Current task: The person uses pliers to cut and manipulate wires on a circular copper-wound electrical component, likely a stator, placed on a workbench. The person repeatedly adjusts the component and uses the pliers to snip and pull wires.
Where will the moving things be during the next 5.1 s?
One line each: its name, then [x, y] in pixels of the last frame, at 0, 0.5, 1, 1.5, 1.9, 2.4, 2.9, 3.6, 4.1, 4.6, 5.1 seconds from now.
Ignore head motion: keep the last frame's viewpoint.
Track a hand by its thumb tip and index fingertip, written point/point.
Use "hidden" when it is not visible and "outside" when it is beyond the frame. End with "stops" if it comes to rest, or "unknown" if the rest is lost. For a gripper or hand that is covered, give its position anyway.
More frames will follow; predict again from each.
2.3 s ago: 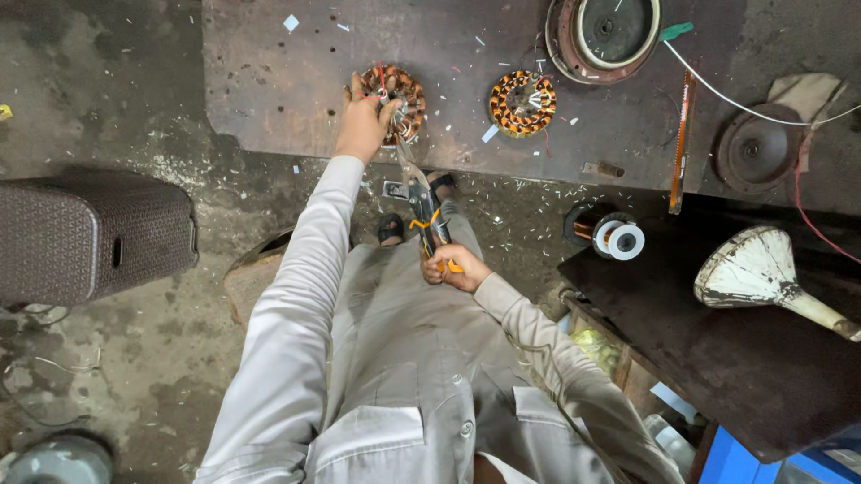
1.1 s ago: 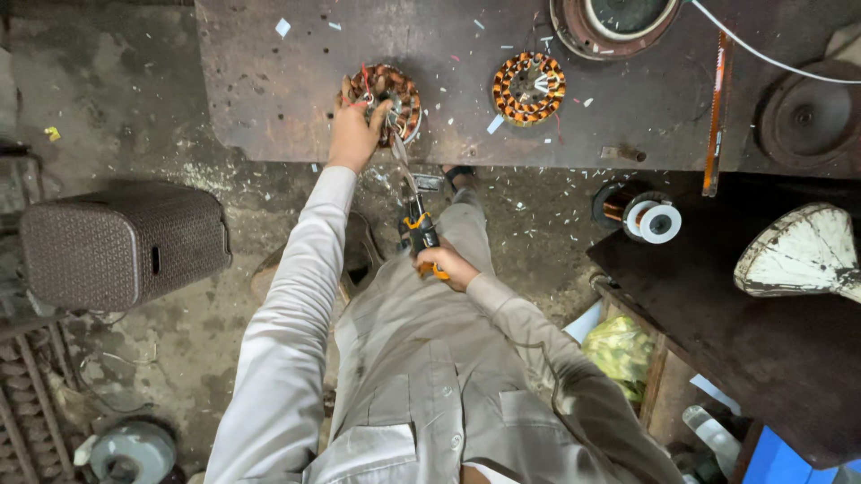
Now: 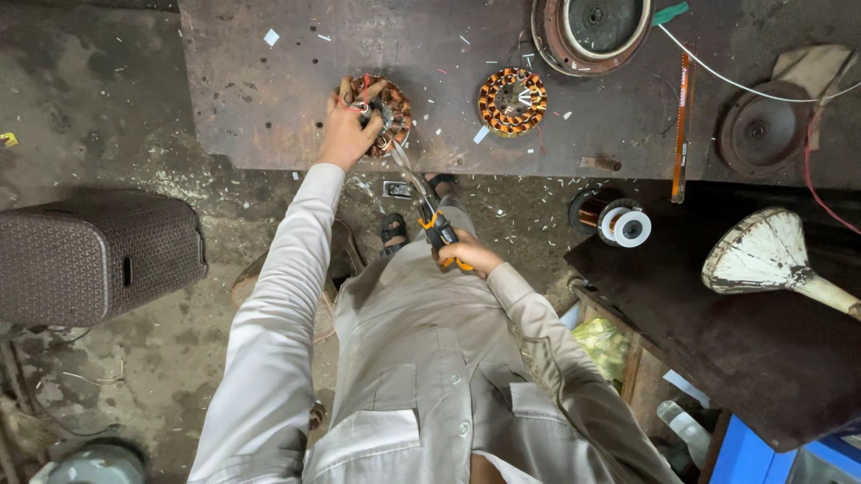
snips with black and orange handles: [428, 208] [436, 197] [423, 215] [407, 211] [405, 227] [395, 230] [401, 237] [398, 231] [397, 207] [396, 213] [393, 226]
dark copper-wound stator with shaft and red leads: [374, 116] [374, 115] [375, 118] [379, 127] stops
left hand: [384, 112]/[389, 70] [387, 110]/[380, 70] [388, 113]/[386, 74] [377, 126]/[398, 102] [379, 125]/[399, 103] [373, 130]/[400, 106] [374, 129]/[400, 106] [376, 132]/[401, 108] [375, 128]/[402, 106] [377, 123]/[400, 104] [378, 119]/[401, 102]
right hand: [435, 258]/[431, 248] [444, 240]/[434, 200] [435, 253]/[434, 224] [406, 241]/[413, 203] [399, 259]/[410, 228] [391, 245]/[402, 216] [402, 273]/[403, 234] [403, 265]/[411, 238] [387, 218]/[409, 194] [389, 230]/[407, 208] [386, 263]/[387, 241]

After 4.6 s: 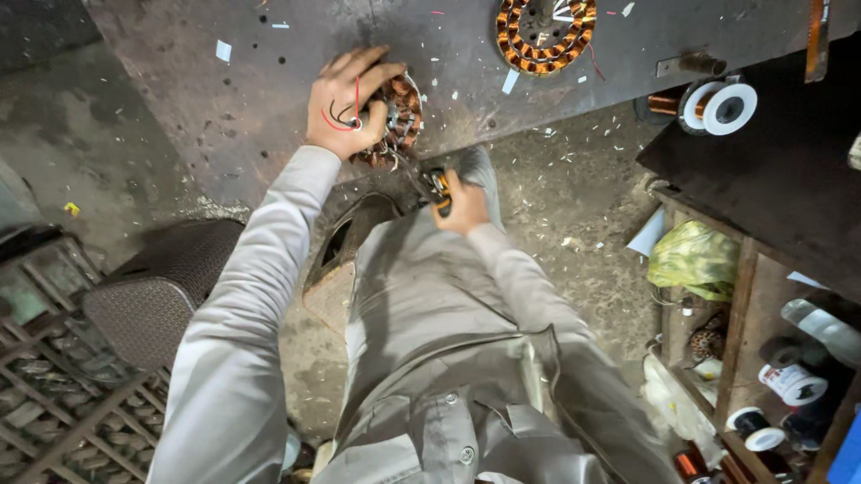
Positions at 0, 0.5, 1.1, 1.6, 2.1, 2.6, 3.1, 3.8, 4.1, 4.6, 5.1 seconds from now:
snips with black and orange handles: [432, 184] [432, 204] [431, 230] [517, 198] [451, 184] [484, 171] [468, 173] [479, 187] [454, 197] [452, 209] [456, 199]
dark copper-wound stator with shaft and red leads: [378, 118] [376, 116] [377, 116] [369, 100] [369, 100] [369, 100] [376, 102] [384, 117] stops
left hand: [375, 103]/[395, 69] [374, 98]/[395, 66] [373, 100]/[394, 67] [414, 171]/[393, 145] [477, 166]/[465, 160] [467, 176]/[428, 155] [383, 72]/[363, 40] [392, 91]/[385, 57] [392, 106]/[410, 68] stops
right hand: [429, 207]/[441, 173] [437, 247]/[431, 221] [440, 274]/[429, 271] [507, 241]/[511, 205] [473, 241]/[493, 204] [492, 229]/[499, 214] [490, 223]/[487, 201] [503, 233]/[495, 199] [470, 235]/[466, 199] [472, 256]/[459, 209] [473, 242]/[465, 199]

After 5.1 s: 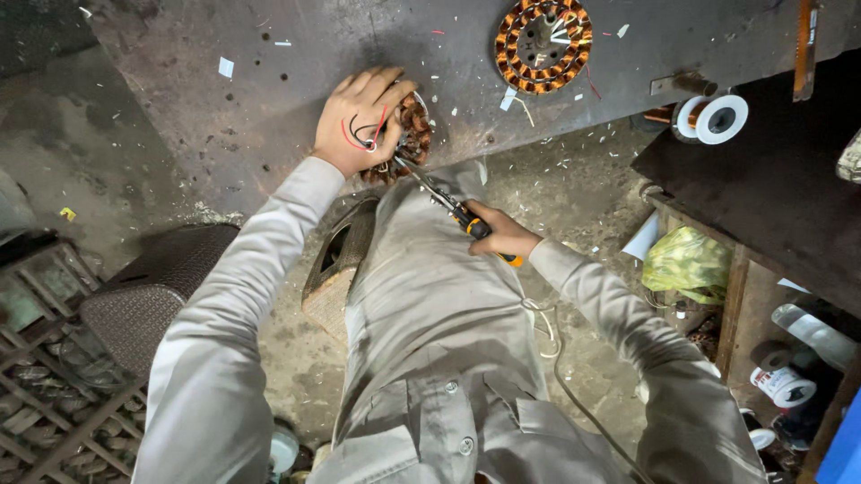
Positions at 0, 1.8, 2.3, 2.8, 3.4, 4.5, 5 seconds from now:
snips with black and orange handles: [455, 208] [437, 186] [469, 227] [483, 212] [466, 209] [435, 218] [448, 218]
left hand: [393, 118]/[408, 83] [395, 123]/[409, 93] [398, 114]/[418, 78] [400, 114]/[424, 82] [394, 132]/[423, 93] [397, 132]/[429, 103] [405, 123]/[436, 94]
right hand: [471, 251]/[464, 208] [430, 202]/[451, 156] [479, 267]/[466, 238] [501, 245]/[476, 221] [472, 242]/[466, 206] [421, 243]/[431, 199] [459, 261]/[447, 228]

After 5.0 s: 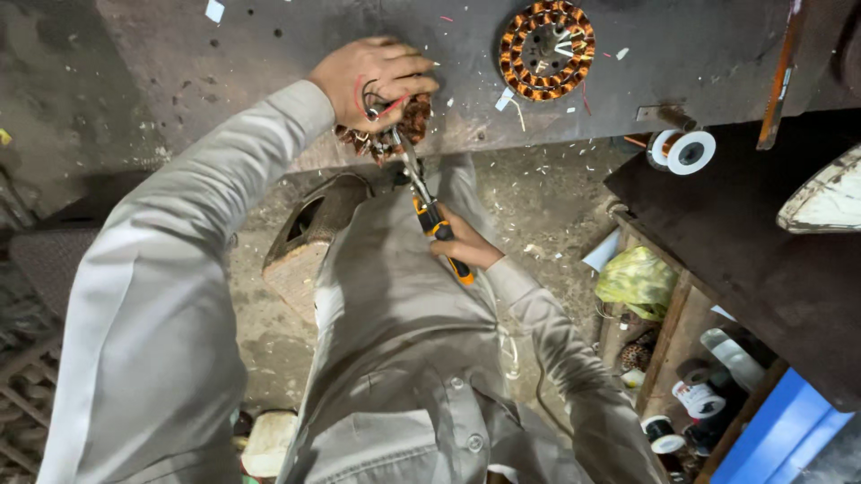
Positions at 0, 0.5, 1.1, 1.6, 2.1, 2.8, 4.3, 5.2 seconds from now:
snips with black and orange handles: [426, 206] [436, 211] [422, 199] [422, 205] [418, 190] [431, 204] [446, 187] [445, 186]
dark copper-wound stator with shaft and red leads: [381, 113] [383, 117] [378, 112] [380, 117] [381, 121] [383, 114] [371, 78] [371, 78]
left hand: [397, 105]/[433, 81] [397, 111]/[432, 87] [395, 101]/[433, 78] [396, 108]/[431, 86] [402, 108]/[435, 85] [401, 105]/[430, 83] [477, 176]/[456, 164] [471, 171]/[442, 178]
right hand: [431, 250]/[423, 216] [432, 255]/[431, 223] [410, 231]/[417, 184] [408, 240]/[426, 188] [406, 207]/[421, 168] [439, 252]/[436, 230] [442, 222]/[436, 195] [440, 228]/[435, 238]

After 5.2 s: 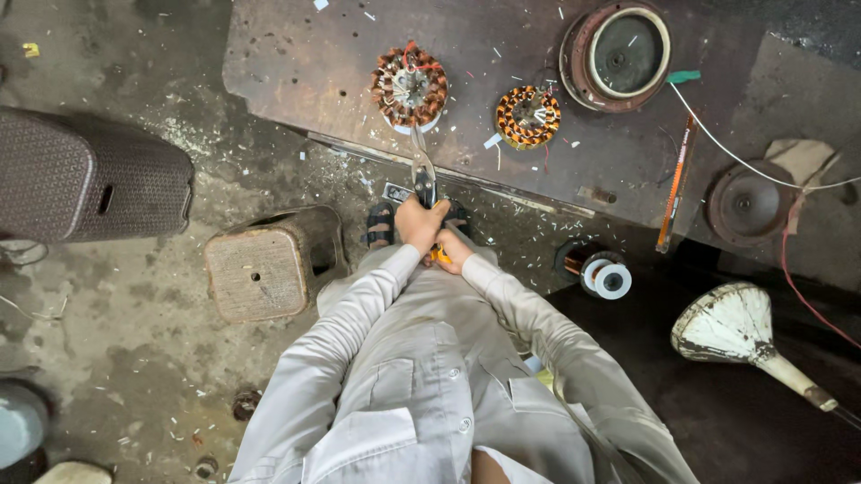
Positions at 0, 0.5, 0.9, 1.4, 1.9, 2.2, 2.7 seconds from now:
snips with black and orange handles: [428, 198] [424, 190] [412, 201] [415, 193] [406, 196] [397, 198] [399, 209]
left hand: [452, 194]/[425, 197] [447, 55]/[417, 7] [430, 50]/[433, 40] [417, 66]/[431, 47] [406, 67]/[422, 52] [404, 65]/[420, 52] [410, 61]/[426, 48]
right hand: [412, 227]/[404, 235] [415, 221]/[407, 211] [399, 239]/[391, 232] [413, 236]/[393, 229] [400, 240]/[390, 223] [391, 244]/[377, 232] [390, 250]/[383, 230]

